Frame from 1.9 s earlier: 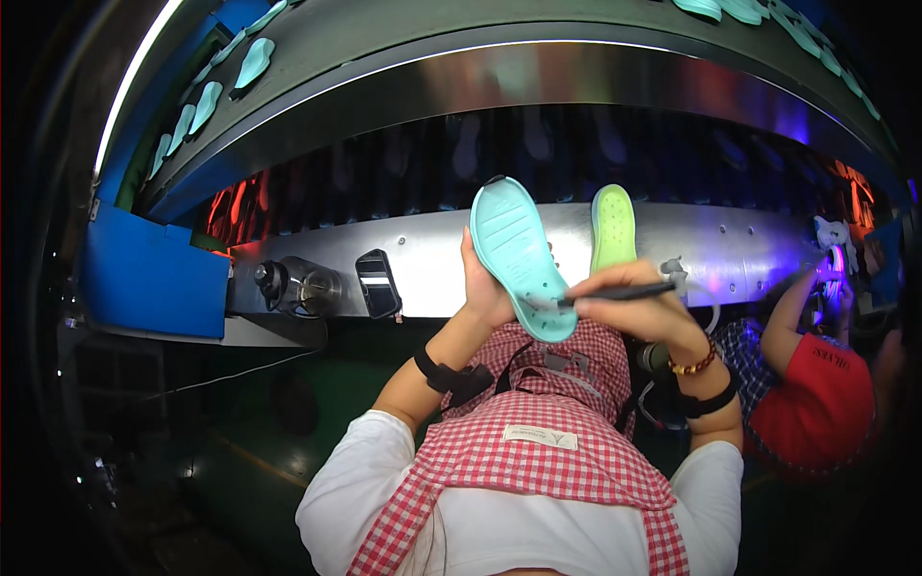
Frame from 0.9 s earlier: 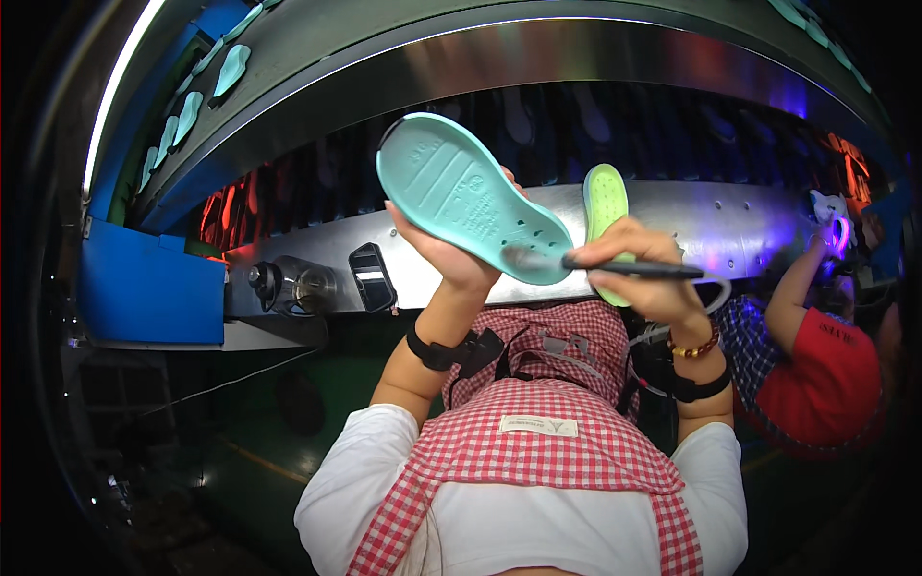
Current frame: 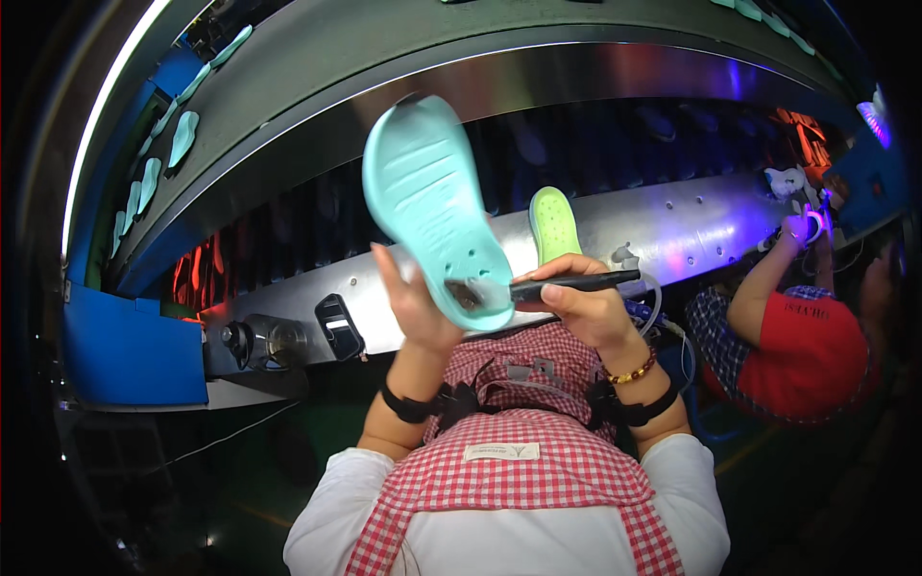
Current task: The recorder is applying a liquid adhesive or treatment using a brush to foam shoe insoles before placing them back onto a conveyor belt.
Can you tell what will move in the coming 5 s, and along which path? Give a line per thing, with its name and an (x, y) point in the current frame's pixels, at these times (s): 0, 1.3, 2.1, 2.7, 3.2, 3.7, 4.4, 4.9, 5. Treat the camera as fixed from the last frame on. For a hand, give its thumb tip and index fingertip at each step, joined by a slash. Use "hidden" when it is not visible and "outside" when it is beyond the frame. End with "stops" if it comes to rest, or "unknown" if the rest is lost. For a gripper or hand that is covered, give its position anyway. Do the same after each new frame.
black-handled glue brush: (550, 287) (615, 326) (568, 288) (557, 280) (521, 305) (537, 301) (529, 290) (545, 331) (566, 332)
turquoise foam sole: (436, 213) (527, 281) (498, 265) (476, 280) (440, 272) (399, 251) (443, 210) (501, 257) (501, 272)
left hand: (370, 240)/(438, 196) (449, 265)/(487, 272) (435, 227)/(497, 222) (411, 254)/(485, 231) (364, 253)/(443, 207) (324, 239)/(405, 191) (384, 237)/(439, 202) (451, 242)/(494, 234) (463, 251)/(500, 248)
right hand: (543, 292)/(530, 277) (592, 345)/(577, 333) (548, 304)/(540, 278) (531, 288)/(525, 273) (502, 318)/(491, 294) (533, 310)/(516, 295) (514, 317)/(496, 300) (538, 341)/(514, 332) (543, 342)/(517, 335)

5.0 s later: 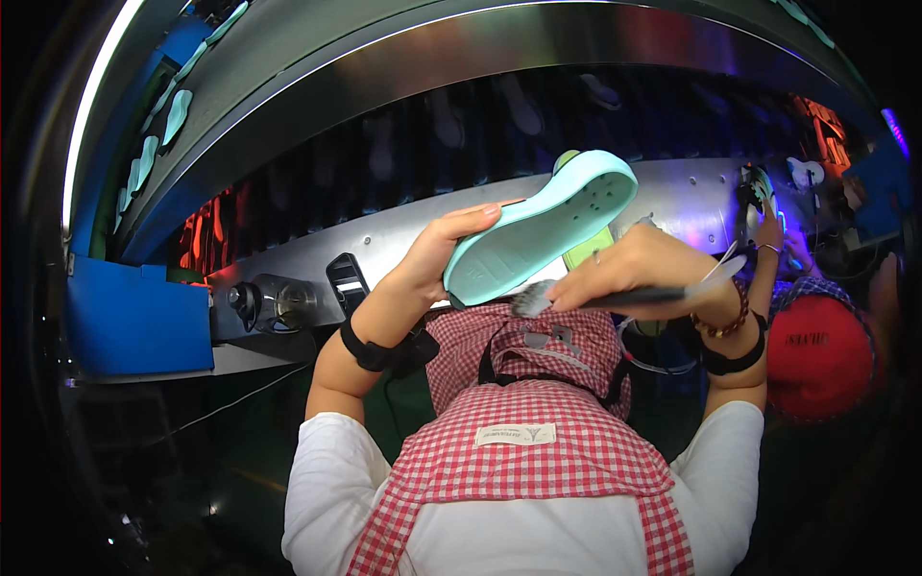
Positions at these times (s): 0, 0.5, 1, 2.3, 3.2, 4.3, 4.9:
black-handled glue brush: (605, 297) (615, 288) (584, 235) (635, 225) (634, 222) (585, 232) (583, 244)
turquoise foam sole: (540, 228) (519, 244) (529, 222) (192, 100) stops
turquoise foam sole: hidden hidden hidden outside (462, 214) (503, 242) (463, 218)
left hand: (498, 204)/(534, 206) (490, 222)/(516, 225) (482, 216)/(522, 217) outside (399, 217)/(463, 201) (445, 209)/(518, 198) (396, 205)/(476, 169)
right hand: (579, 306)/(553, 296) (605, 278)/(580, 272) (572, 241)/(558, 230) (643, 224)/(630, 213) (624, 227)/(621, 210) (559, 239)/(550, 223) (560, 256)/(552, 236)

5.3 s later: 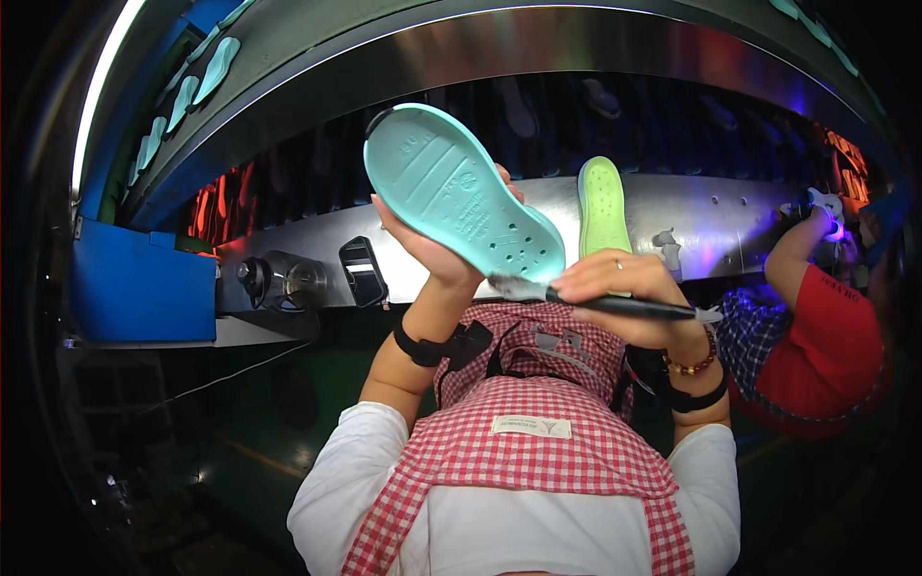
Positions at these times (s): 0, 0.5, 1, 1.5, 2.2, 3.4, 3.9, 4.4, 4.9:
black-handled glue brush: (598, 301) (605, 258) (599, 304) (628, 277) (604, 246) (577, 243) (594, 230) (596, 274) (624, 274)
turquoise foam sole: (461, 197) (476, 176) (584, 217) (564, 243) (512, 228) (500, 148) (488, 134) (554, 190) (538, 250)
left hand: (368, 199)/(468, 146) (384, 175)/(483, 130) (519, 206)/(557, 210) (503, 218)/(539, 226) (450, 181)/(535, 177) (427, 181)/(494, 143) (425, 170)/(495, 139) (489, 173)/(541, 181) (503, 227)/(536, 228)
right hand: (583, 315)/(569, 298) (600, 265)/(587, 245) (581, 325)/(563, 304) (616, 299)/(598, 282) (584, 255)/(575, 232) (571, 257)/(556, 235) (576, 240)/(562, 220) (584, 297)/(562, 284) (617, 286)/(584, 275)

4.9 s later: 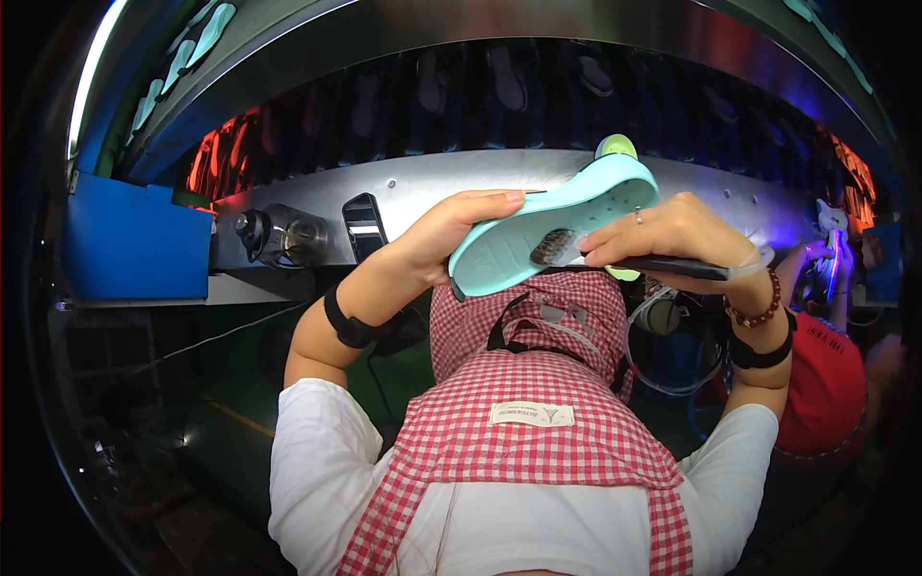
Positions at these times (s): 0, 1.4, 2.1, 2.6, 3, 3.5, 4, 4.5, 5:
black-handled glue brush: (634, 261) (594, 148) (553, 212) (608, 173) (657, 240) (657, 227) (656, 215) (656, 205) (675, 200)
turquoise foam sole: (552, 228) (516, 160) (513, 165) (527, 175) (323, 12) (244, 4) stops
left hand: (516, 199)/(547, 202) (484, 148)/(521, 151) (492, 158)/(524, 162) (488, 161)/(535, 164) (255, 46)/outside (639, 229)/(661, 231) (647, 238)/(665, 238) outside outside
right hand: (626, 272)/(594, 257) (571, 137)/(568, 121) (542, 214)/(531, 190) (602, 167)/(588, 144) (639, 232)/(622, 207) (583, 239)/(571, 210) (585, 228)/(576, 199) (645, 218)/(651, 191) (671, 210)/(672, 190)

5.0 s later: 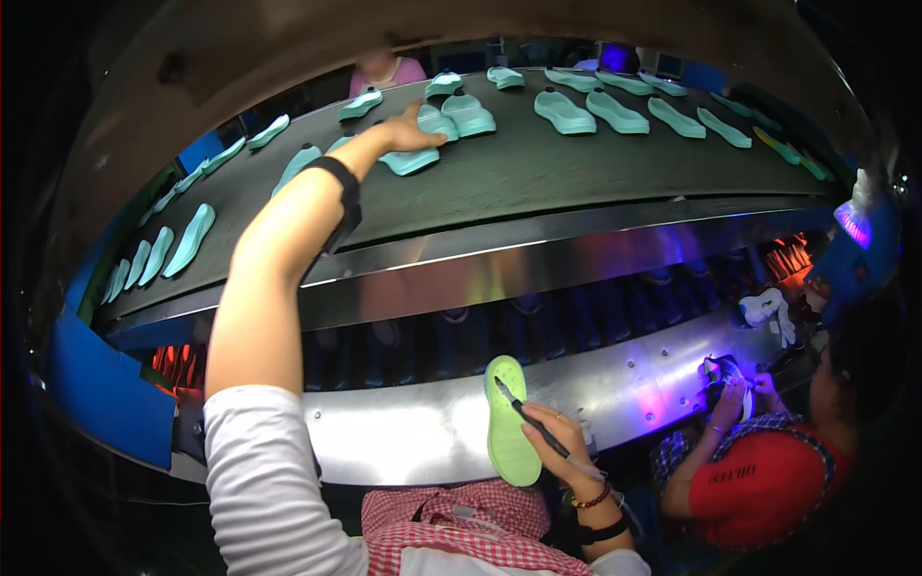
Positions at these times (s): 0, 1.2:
black-handled glue brush: (532, 419) (552, 420)
turquoise foam sole: (295, 170) (340, 184)
left hand: (446, 143)/(415, 112) (349, 205)/(341, 197)
right hand: (527, 430)/(528, 411) (545, 427)/(548, 409)

